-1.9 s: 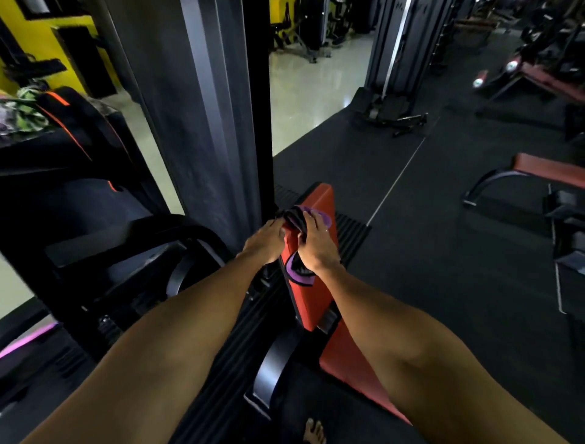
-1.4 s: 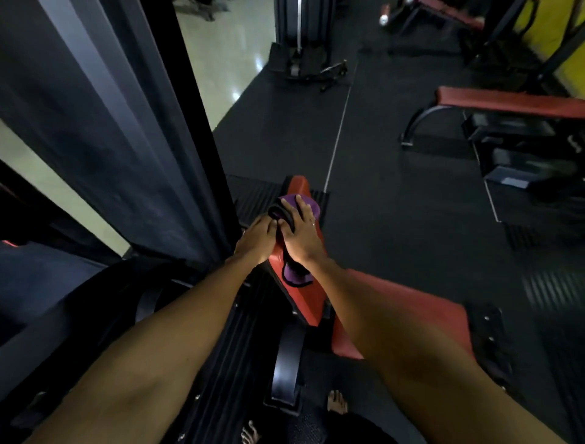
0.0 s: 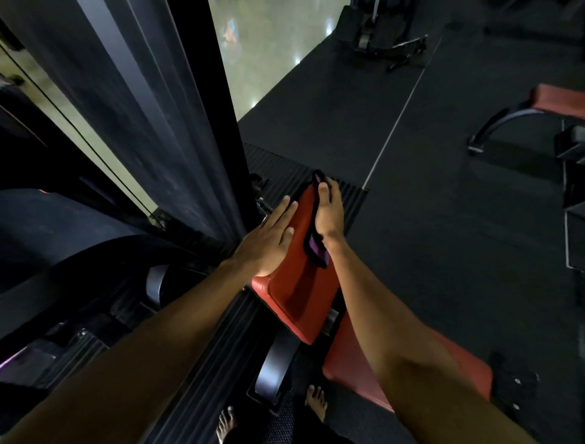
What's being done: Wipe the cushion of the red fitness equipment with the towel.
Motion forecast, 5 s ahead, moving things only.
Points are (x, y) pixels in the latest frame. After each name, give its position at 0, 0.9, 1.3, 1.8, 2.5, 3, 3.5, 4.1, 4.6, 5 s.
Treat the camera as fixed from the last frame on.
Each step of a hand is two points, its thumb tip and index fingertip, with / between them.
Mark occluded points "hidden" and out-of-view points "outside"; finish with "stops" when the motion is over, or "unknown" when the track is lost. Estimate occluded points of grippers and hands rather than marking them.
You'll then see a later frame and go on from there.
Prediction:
purple and black towel: (319, 222) (321, 223) (321, 233) (313, 251) (306, 283) (302, 294) (296, 291) (297, 287) (308, 260) (324, 260)
left hand: (292, 227)/(294, 200) (293, 226)/(297, 200) (296, 223)/(299, 200) (296, 224)/(299, 202) (280, 237)/(288, 217) (276, 241)/(287, 219) (277, 242)/(287, 221) (282, 245)/(290, 221) (298, 239)/(299, 206) (303, 235)/(309, 198)
right hand: (322, 184)/(319, 182) (330, 188)/(315, 194) (327, 214)/(330, 203) (305, 241)/(318, 225) (304, 264)/(310, 251) (306, 296)/(311, 282) (286, 294)/(298, 283) (290, 282)/(303, 268) (313, 241)/(322, 224) (332, 240)/(335, 232)

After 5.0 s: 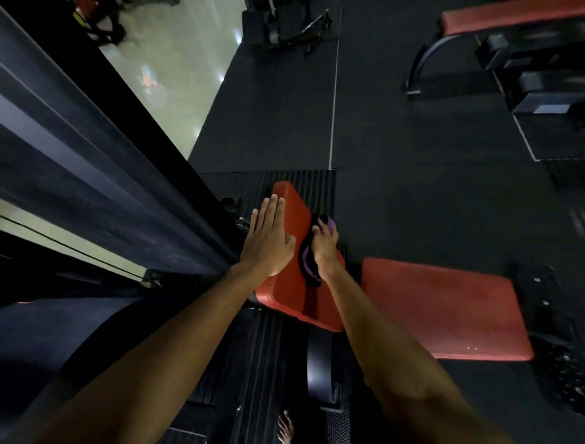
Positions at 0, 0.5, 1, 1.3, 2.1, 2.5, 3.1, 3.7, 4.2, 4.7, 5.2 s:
purple and black towel: (317, 247) (322, 248) (321, 231) (304, 203) (316, 225) (322, 234) (316, 267) (317, 283) (333, 307) (334, 316) (334, 308)
left hand: (286, 233)/(276, 197) (297, 220)/(284, 181) (297, 220)/(285, 181) (298, 219)/(286, 181) (298, 220)/(288, 183) (302, 223)/(298, 192) (308, 275)/(311, 244) (308, 280)/(309, 248) (307, 281)/(309, 253) stops
right hand: (316, 226)/(316, 218) (319, 229)/(322, 220) (320, 221)/(313, 215) (301, 187)/(289, 185) (314, 222)/(312, 211) (315, 225)/(314, 215) (308, 270)/(311, 253) (309, 285)/(308, 270) (325, 304)/(324, 296) (325, 307)/(334, 302) (322, 308)/(325, 297)

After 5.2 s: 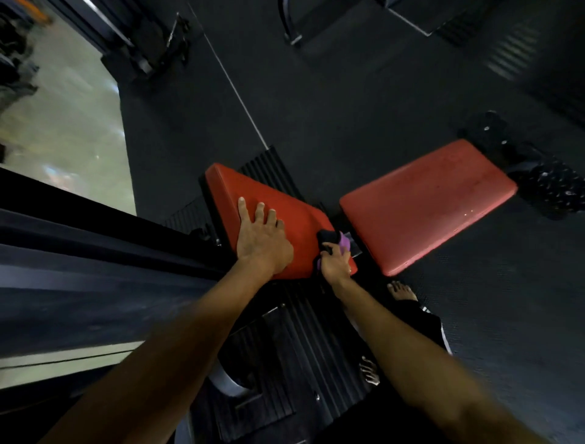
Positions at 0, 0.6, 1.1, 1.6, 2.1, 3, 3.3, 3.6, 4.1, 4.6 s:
purple and black towel: (333, 251) (309, 228) (290, 212) (286, 198) (280, 192) (311, 207) (302, 212) (325, 224) (334, 242) (336, 245)
left hand: (289, 236)/(278, 215) (280, 203)/(270, 184) (282, 202)/(269, 181) (284, 201)/(269, 179) (286, 202)/(274, 179) (288, 203)/(275, 181) (290, 205)/(276, 184) (290, 207)/(276, 186) (290, 201)/(265, 187) (292, 202)/(265, 188)
right hand: (322, 257)/(320, 247) (309, 237)/(299, 219) (291, 223)/(288, 194) (281, 202)/(277, 183) (273, 181)/(266, 191) (304, 198)/(299, 202) (300, 213)/(295, 209) (317, 217)/(314, 214) (328, 239)/(324, 232) (331, 246)/(328, 238)

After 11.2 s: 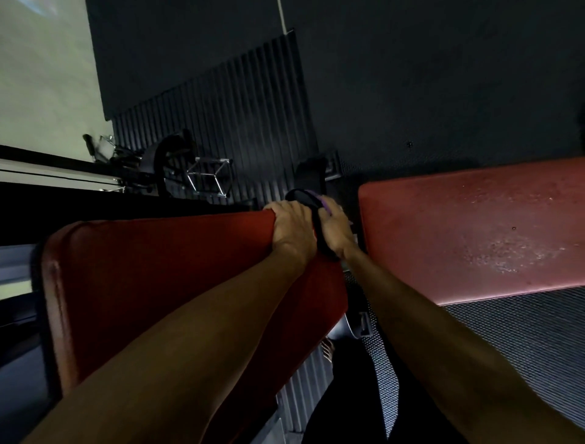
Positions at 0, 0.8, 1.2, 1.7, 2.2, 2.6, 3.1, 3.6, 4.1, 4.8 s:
purple and black towel: (317, 218) (356, 248) (400, 313) (456, 358) (482, 350) (431, 306) (422, 290) (409, 285) (387, 286) (388, 258)
left hand: (303, 232)/(290, 218) (334, 261)/(327, 240) (371, 343)/(361, 316) (416, 404)/(388, 365) (481, 403)/(436, 373) (440, 339)/(405, 329) (391, 312)/(368, 313) (382, 313)/(371, 309) (385, 307)/(378, 303) (386, 308)/(375, 307)
right hand: (320, 212)/(312, 202) (361, 238)/(362, 236) (389, 304)/(402, 293) (446, 361)/(454, 332) (472, 354)/(468, 330) (431, 313)/(414, 297) (425, 312)/(400, 292) (420, 301)/(390, 286) (383, 301)/(368, 288) (380, 265)/(364, 257)

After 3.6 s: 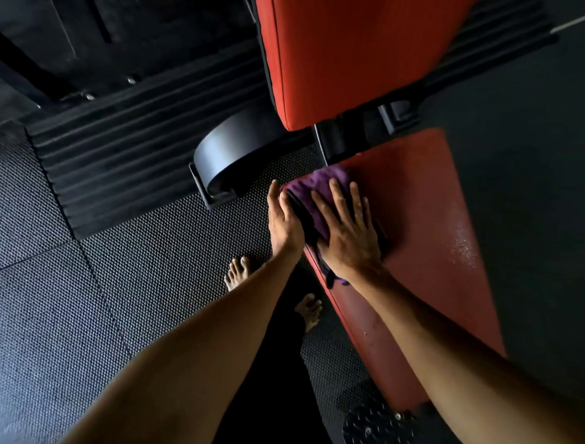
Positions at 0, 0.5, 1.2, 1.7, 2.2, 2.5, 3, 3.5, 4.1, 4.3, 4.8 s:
purple and black towel: (329, 217) (316, 192) (353, 186) (368, 222) (359, 235) (380, 175) (402, 184) (394, 205) (379, 173) (356, 180) (369, 196)
left hand: (281, 192)/(274, 181) (290, 195)/(282, 191) (289, 197)/(276, 188) (291, 195)/(277, 184) (301, 196)/(281, 176) (320, 193)/(310, 170) (331, 190)/(318, 165) (331, 190)/(317, 166) (335, 194)/(317, 170) stops
right hand: (312, 234)/(319, 195) (298, 190)/(303, 171) (343, 177)/(348, 155) (362, 226)/(359, 196) (349, 242)/(357, 211) (359, 173)/(371, 149) (393, 181)/(409, 155) (389, 207)/(398, 178) (357, 159)/(360, 155) (342, 163)/(347, 161) (360, 210)/(361, 173)

